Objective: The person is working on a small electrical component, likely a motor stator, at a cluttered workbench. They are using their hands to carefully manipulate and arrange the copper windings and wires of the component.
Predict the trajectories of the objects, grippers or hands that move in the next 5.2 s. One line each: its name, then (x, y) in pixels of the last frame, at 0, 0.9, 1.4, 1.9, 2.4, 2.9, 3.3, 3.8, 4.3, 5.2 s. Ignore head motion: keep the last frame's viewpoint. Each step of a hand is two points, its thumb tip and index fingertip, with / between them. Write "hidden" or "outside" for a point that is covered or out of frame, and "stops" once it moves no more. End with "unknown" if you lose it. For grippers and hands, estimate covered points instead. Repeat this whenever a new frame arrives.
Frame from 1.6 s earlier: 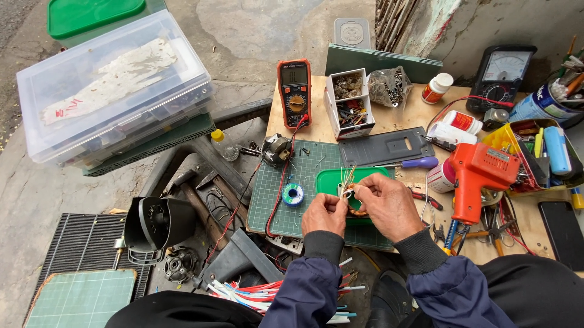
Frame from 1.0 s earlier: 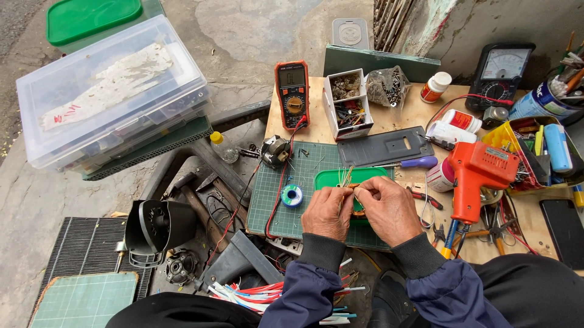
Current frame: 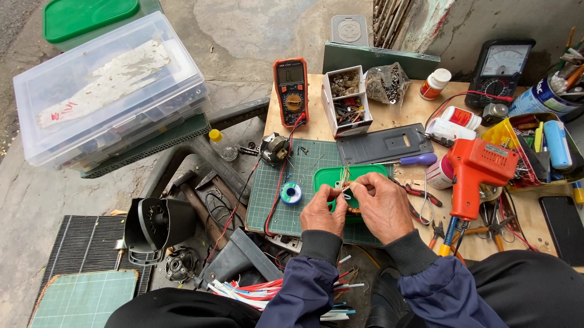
right hand: (355, 185)/(356, 190) (342, 191)/(336, 178) (334, 178)/(333, 183) (329, 179)/(330, 183) (363, 191)/(359, 191) (357, 192)/(350, 183) (357, 189)/(348, 179) (355, 188)/(353, 176) (355, 191)/(355, 183) (345, 191)/(348, 197)

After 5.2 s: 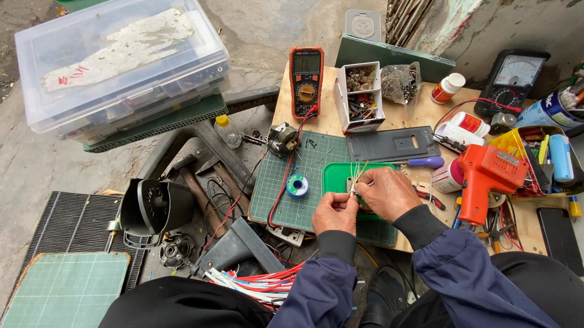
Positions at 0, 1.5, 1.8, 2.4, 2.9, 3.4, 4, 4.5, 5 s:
motor stator with copper windings: (360, 194) (366, 194) (366, 193) (365, 192) (370, 192) stops
white zip tie: (352, 191) hidden (364, 189) (368, 188) (373, 186) (370, 189) stops
left hand: (354, 199)/(349, 199) (361, 193)/(362, 192) (358, 193)/(360, 193) (363, 195)/(354, 184) (359, 191)/(352, 180) (358, 190)/(356, 179) (359, 187)/(361, 173) stops
right hand: (357, 187)/(359, 193) (373, 190)/(373, 194) (371, 189)/(372, 194) (376, 196)/(374, 187) (386, 198)/(391, 195) (382, 196)/(383, 192) (382, 195)/(383, 188) (383, 194)/(384, 189) (393, 165)/(392, 145)

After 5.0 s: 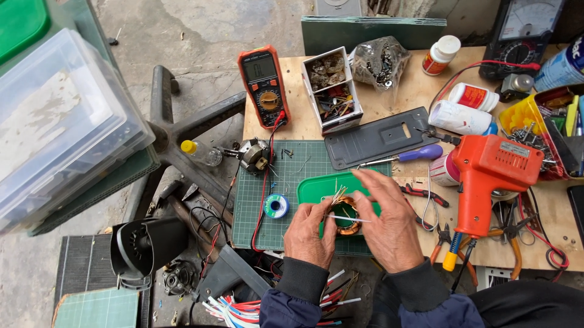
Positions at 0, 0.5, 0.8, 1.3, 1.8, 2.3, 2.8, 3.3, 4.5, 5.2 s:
white zip tie: (346, 219) (351, 216) (355, 217) (355, 218) (355, 220) stops
left hand: (329, 216)/(330, 199) (326, 228)/(323, 220) (328, 230)/(325, 216) (328, 230)/(324, 217) (326, 232)/(325, 218) (324, 229)/(319, 214) (339, 205)/(325, 195) (336, 206)/(331, 196) (338, 205)/(344, 192) (336, 207)/(342, 196)
right hand: (358, 195)/(354, 172) (348, 237)/(369, 207) (339, 244)/(365, 208) (338, 240)/(364, 205) (336, 238)/(365, 206) (337, 238)/(367, 206) (354, 234)/(376, 205) (355, 230)/(373, 205) (351, 231)/(368, 204) (351, 232)/(366, 204)

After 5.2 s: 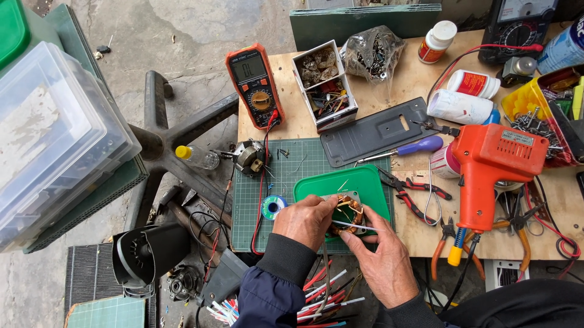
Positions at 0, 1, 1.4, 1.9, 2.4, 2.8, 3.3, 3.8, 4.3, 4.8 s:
motor stator with copper windings: (344, 214) (334, 225) (336, 223) (328, 230) (333, 229) (339, 225) (335, 227) stops
white zip tie: (352, 225) (343, 223) (346, 223) (339, 230) (338, 228) (342, 222) (339, 220) (334, 222) stops
left hand: (330, 209)/(336, 197) (323, 232)/(316, 220) (321, 233)/(317, 223) (307, 239)/(304, 226) (318, 224)/(317, 218) (325, 215)/(319, 212) (321, 213)/(319, 213) (319, 215)/(317, 214) stops
right hand: (345, 235)/(360, 205) (343, 250)/(349, 221) (344, 239)/(340, 217) (339, 197)/(336, 187) (334, 203)/(329, 192) (329, 201)/(323, 194) (330, 214)/(331, 208) (327, 210)/(325, 210) (330, 212)/(328, 212) (326, 213)/(329, 213)

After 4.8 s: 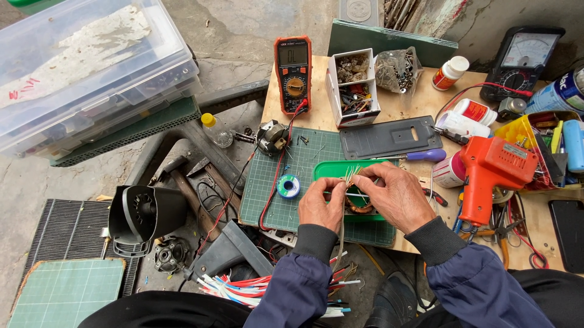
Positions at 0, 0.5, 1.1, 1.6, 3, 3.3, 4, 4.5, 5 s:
left hand: (344, 185)/(342, 184) (345, 208)/(341, 199) (345, 206)/(341, 185) stops

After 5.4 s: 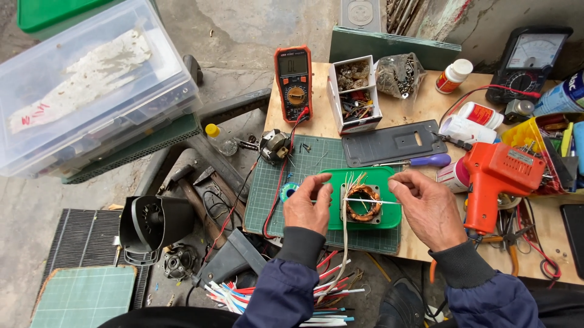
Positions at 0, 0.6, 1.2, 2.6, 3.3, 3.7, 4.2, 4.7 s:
white zip tie: (371, 201) (371, 201) (371, 201) (357, 206) (353, 210) (356, 212) (357, 210) (369, 204)
left hand: (328, 186)/(330, 176) (350, 193)/(362, 174) (337, 200)/(338, 200) (353, 211)/(366, 195) (345, 198)/(349, 195) (349, 197)/(349, 192) (352, 199)/(346, 190) (352, 203)/(345, 196)
right hand: (391, 187)/(391, 181) (449, 224)/(450, 182) (422, 206)/(415, 187) (373, 214)/(371, 220) (373, 176)/(370, 169) (367, 175)/(362, 173) (374, 174)/(371, 175) (364, 182)/(362, 184)

